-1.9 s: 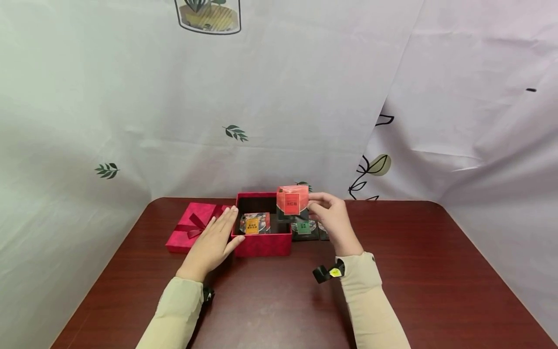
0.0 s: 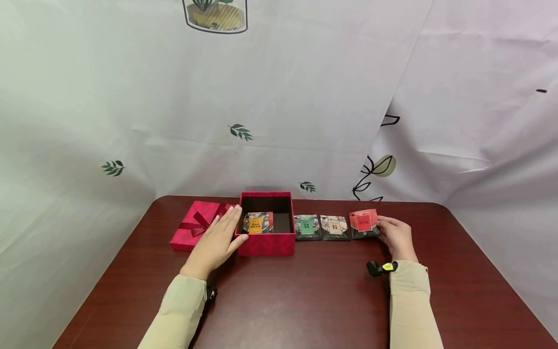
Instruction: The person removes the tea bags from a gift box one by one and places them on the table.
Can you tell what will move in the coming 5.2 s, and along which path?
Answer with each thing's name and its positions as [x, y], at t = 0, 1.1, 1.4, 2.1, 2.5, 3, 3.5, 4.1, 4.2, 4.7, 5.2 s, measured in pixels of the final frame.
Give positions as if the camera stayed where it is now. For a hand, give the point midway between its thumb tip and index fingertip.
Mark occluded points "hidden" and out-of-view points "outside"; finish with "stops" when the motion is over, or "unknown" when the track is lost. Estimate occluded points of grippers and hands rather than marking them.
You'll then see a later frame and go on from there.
right hand: [377, 220] [379, 224] [370, 216] [324, 212] [295, 213] [274, 204] [264, 204] [263, 212] [263, 216] [260, 220] [258, 219]

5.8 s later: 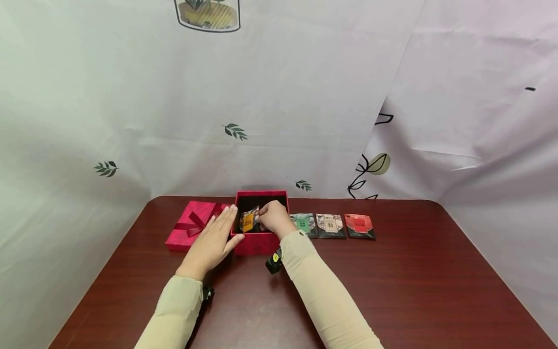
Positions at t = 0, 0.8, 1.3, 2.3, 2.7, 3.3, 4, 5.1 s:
yellow-label tea bag: [248, 220] [251, 216] [252, 209] [283, 214] [298, 216] [315, 219] [313, 237] [306, 255]
right hand: [252, 220] [251, 213] [254, 206] [295, 217] [311, 219] [326, 220] [322, 236] [314, 254]

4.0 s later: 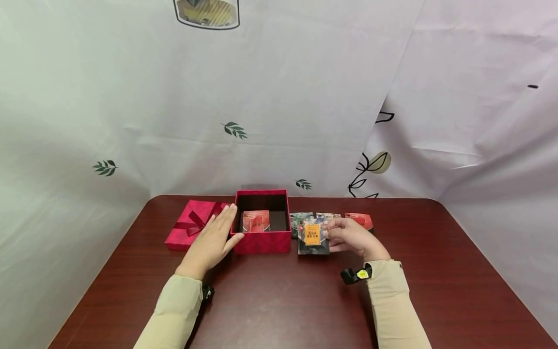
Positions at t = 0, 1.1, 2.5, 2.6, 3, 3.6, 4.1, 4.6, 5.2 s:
yellow-label tea bag: [313, 237] [306, 254] stops
right hand: [323, 235] [315, 253] [304, 212] [299, 211] [274, 208] [260, 205] [256, 215] [255, 221] [254, 220]

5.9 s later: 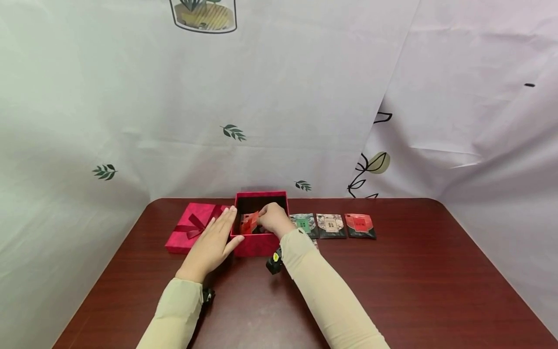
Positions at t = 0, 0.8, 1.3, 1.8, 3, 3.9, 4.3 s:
red and black tea bag: [249, 223] [250, 217] [254, 211] [271, 209] [326, 235] [336, 251] [335, 253]
right hand: [253, 222] [253, 212] [258, 206] [282, 205] [339, 231] [346, 246] [347, 249]

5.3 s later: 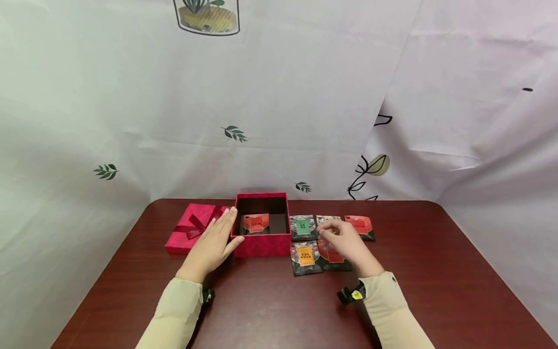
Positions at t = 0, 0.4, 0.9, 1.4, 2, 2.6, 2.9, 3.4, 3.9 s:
right hand: [316, 233] [292, 227] [268, 209] [259, 206] [255, 219] [255, 216] [253, 217] stops

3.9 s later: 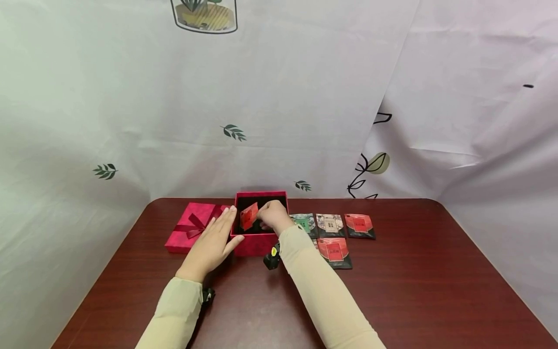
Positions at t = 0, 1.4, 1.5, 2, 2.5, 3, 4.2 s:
red and black tea bag: [249, 218] [259, 207] [264, 207] [288, 206] [308, 213] [328, 221] [366, 245]
right hand: [251, 217] [266, 203] [271, 202] [299, 204] [320, 209] [342, 215] [377, 242]

